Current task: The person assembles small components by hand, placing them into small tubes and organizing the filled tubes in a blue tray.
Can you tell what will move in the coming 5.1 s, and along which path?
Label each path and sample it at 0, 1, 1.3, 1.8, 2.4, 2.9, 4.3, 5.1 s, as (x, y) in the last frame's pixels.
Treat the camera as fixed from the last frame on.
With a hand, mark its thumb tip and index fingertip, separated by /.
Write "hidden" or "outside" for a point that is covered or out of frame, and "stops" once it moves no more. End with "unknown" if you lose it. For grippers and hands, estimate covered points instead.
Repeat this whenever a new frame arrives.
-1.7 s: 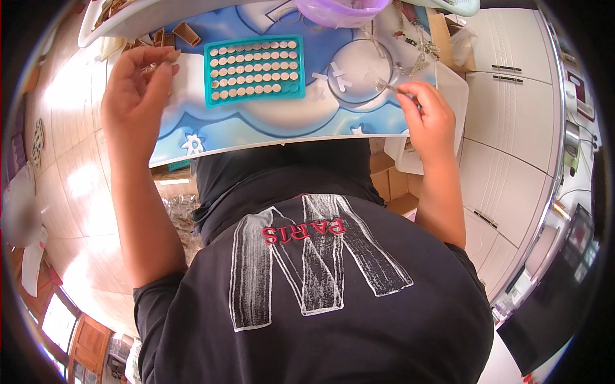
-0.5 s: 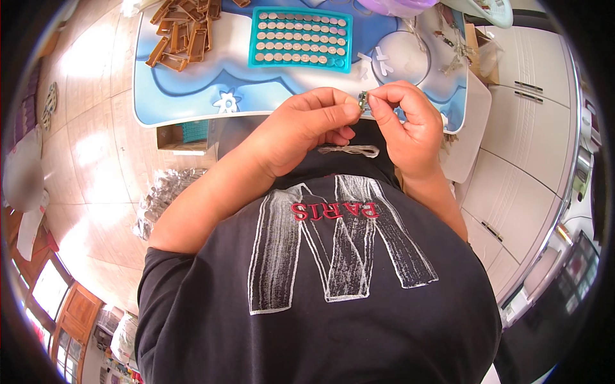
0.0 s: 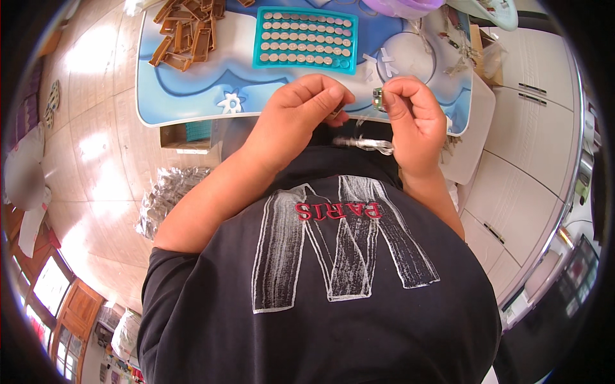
LED wire string with small circuit board: (365, 144) (330, 142) (331, 140) (330, 140) (324, 138) hidden (311, 131) (309, 118)
brown plastic tube base half: (335, 113) (334, 107) (331, 108) (331, 107) (326, 111) (320, 76) (311, 98) (305, 89)
left hand: (343, 95)/(350, 94) (323, 84)/(342, 78) (322, 83)/(342, 80) (321, 82)/(342, 80) (325, 87)/(336, 80) (316, 72)/(306, 50) (304, 83)/(313, 74) (295, 74)/(307, 70)
right hand: (380, 95)/(383, 96) (350, 92)/(355, 89) (348, 94)/(355, 89) (348, 94)/(354, 91) (340, 93)/(348, 84) (309, 116)/(370, 37) (324, 102)/(326, 91) (329, 72)/(337, 65)

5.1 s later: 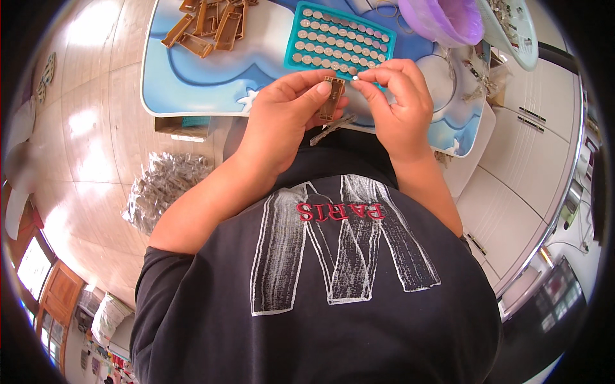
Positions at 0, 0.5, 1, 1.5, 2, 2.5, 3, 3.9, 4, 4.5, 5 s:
LED wire string with small circuit board: (332, 129) (333, 128) (331, 130) (332, 128) (330, 131) (324, 130) (294, 128) (336, 144) (342, 148) (338, 155) (336, 156)
brown plastic tube base half: (332, 98) (332, 98) (330, 98) (332, 98) (329, 100) (325, 96) (291, 90) (336, 102) (346, 108) (352, 111) (345, 114)
brown plastic tube cover half: hidden hidden hidden hidden hidden hidden hidden (357, 89) (368, 96) (368, 112) (358, 112)
silver button battery: (344, 68) (344, 68) (340, 83) hidden hidden hidden hidden hidden hidden hidden hidden
silver button battery: (335, 66) (335, 66) (335, 66) (335, 66) (336, 83) hidden hidden hidden hidden hidden hidden
left hand: (326, 81)/(335, 77) (326, 82)/(335, 76) (327, 82)/(333, 76) (325, 82)/(335, 78) (325, 81)/(333, 77) (322, 82)/(328, 76) (288, 68)/(299, 65) (334, 77)/(351, 86) (347, 83)/(362, 93) (347, 84)/(368, 87) (347, 87)/(369, 92)
right hand: (358, 83)/(368, 78) (353, 87)/(358, 76) (346, 88)/(357, 82) (353, 72)/(354, 60) (345, 85)/(354, 81) (335, 87)/(342, 83) (314, 15)/(315, 7) (354, 118)/(364, 85) (360, 125)/(374, 87) (354, 141)/(377, 88) (352, 139)/(367, 87)

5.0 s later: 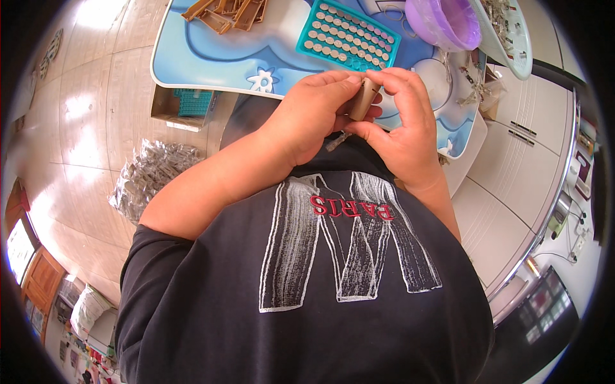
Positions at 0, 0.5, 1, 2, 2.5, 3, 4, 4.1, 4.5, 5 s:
brown plastic tube base half: (350, 102) (366, 101) (381, 107) (376, 111) (369, 98) (366, 100) (369, 97) (369, 98) (369, 99) (378, 108)
brown plastic tube cover half: (363, 100) (369, 97) (382, 103) (378, 110) (371, 98) (368, 99) (370, 96) (370, 97) (370, 98) (378, 107)
small white plastic tab: hidden hidden hidden hidden (438, 99) (388, 95) (386, 94) (384, 93) (387, 94) (401, 95)
left hand: (355, 76)/(374, 84) (369, 89)/(382, 89) (378, 114)/(377, 89) (379, 101)/(383, 97) (368, 79)/(380, 87) (369, 79)/(381, 94) (373, 78)/(384, 95) (373, 78)/(384, 96) (373, 80)/(382, 94) (382, 86)/(387, 103)
right hand: (354, 126)/(374, 76) (354, 126)/(372, 81) (389, 110)/(393, 88) (399, 114)/(423, 92) (444, 105)/(434, 97) (396, 105)/(402, 96) (391, 103)/(397, 98) (390, 103)/(397, 99) (390, 102)/(398, 98) (405, 103)/(403, 92)

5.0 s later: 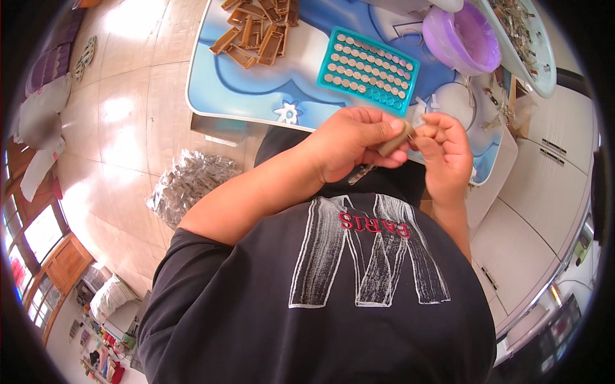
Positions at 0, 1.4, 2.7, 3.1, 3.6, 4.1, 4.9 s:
LED wire string with small circuit board: hidden (496, 124) (424, 166) (382, 179) (406, 135) (371, 166) (367, 170)
brown plastic tube base half: hidden hidden (392, 156) (384, 149) (373, 139) (361, 130) (374, 128)
left hand: (398, 118)/(405, 133) (255, 31)/(261, 25) (415, 133)/(426, 155) (404, 118)/(413, 130) (409, 152)/(405, 152) (371, 100)/(384, 102) (369, 93)/(394, 100)
right hand: (421, 134)/(419, 123) (498, 141)/(501, 130) (442, 163)/(448, 149) (403, 184)/(408, 174) (417, 141)/(424, 135) (421, 137)/(427, 136) (392, 124)/(400, 124)

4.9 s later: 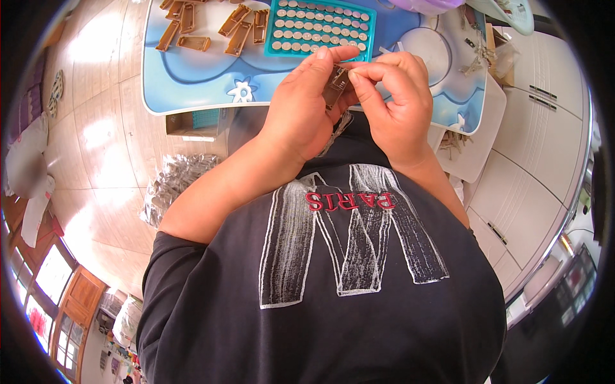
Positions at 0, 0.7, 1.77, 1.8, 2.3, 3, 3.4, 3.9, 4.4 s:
LED wire string with small circuit board: (336, 132) (325, 144) (323, 146) (324, 146) (319, 149) (325, 117) (318, 138) (336, 133) (343, 140)
brown plastic tube base half: (335, 86) (336, 94) (341, 89) (341, 89) (340, 91) (340, 90) (335, 86) (331, 67) (332, 72)
left hand: (321, 51)/(353, 53) (329, 67)/(356, 57) (333, 73)/(350, 65) (333, 73)/(350, 64) (329, 75)/(340, 63) (332, 74)/(343, 66) (328, 69)/(336, 64) (320, 55)/(323, 44) (319, 58)/(322, 50)
right hand: (355, 77)/(362, 75) (357, 75)/(365, 73) (359, 80)/(366, 78) (359, 80)/(366, 79) (358, 77)/(365, 74) (361, 73)/(363, 71) (347, 80)/(360, 62) (328, 102)/(352, 47) (345, 103)/(351, 78)

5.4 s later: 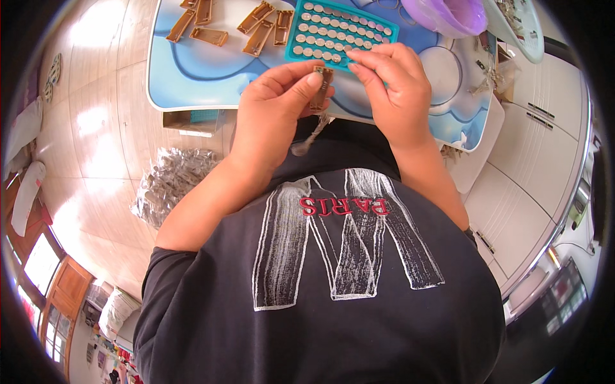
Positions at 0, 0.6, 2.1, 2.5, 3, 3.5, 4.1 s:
LED wire string with small circuit board: (310, 137) (307, 132) (307, 131) (307, 132) (301, 135) (296, 142) (338, 144)
brown plastic tube base half: (321, 88) (309, 81) (311, 81) (311, 82) (305, 83) (285, 98) (340, 88)
brown plastic tube cover half: (258, 37) (258, 37) (258, 37) (258, 37) (258, 37) (249, 48) (431, 99)
silver button battery: hidden hidden (321, 54) (316, 66) hidden hidden hidden
left hand: (317, 75)/(323, 68) (299, 67)/(310, 62) (301, 67)/(313, 63) (303, 67)/(312, 64) (300, 66)/(309, 66) (281, 78)/(294, 79) (336, 63)/(350, 62)
right hand: (356, 68)/(356, 58) (323, 74)/(332, 66) (332, 58)/(330, 48) (326, 70)/(329, 61) (323, 83)/(315, 70) (263, 59)/(259, 42) (443, 88)/(443, 85)

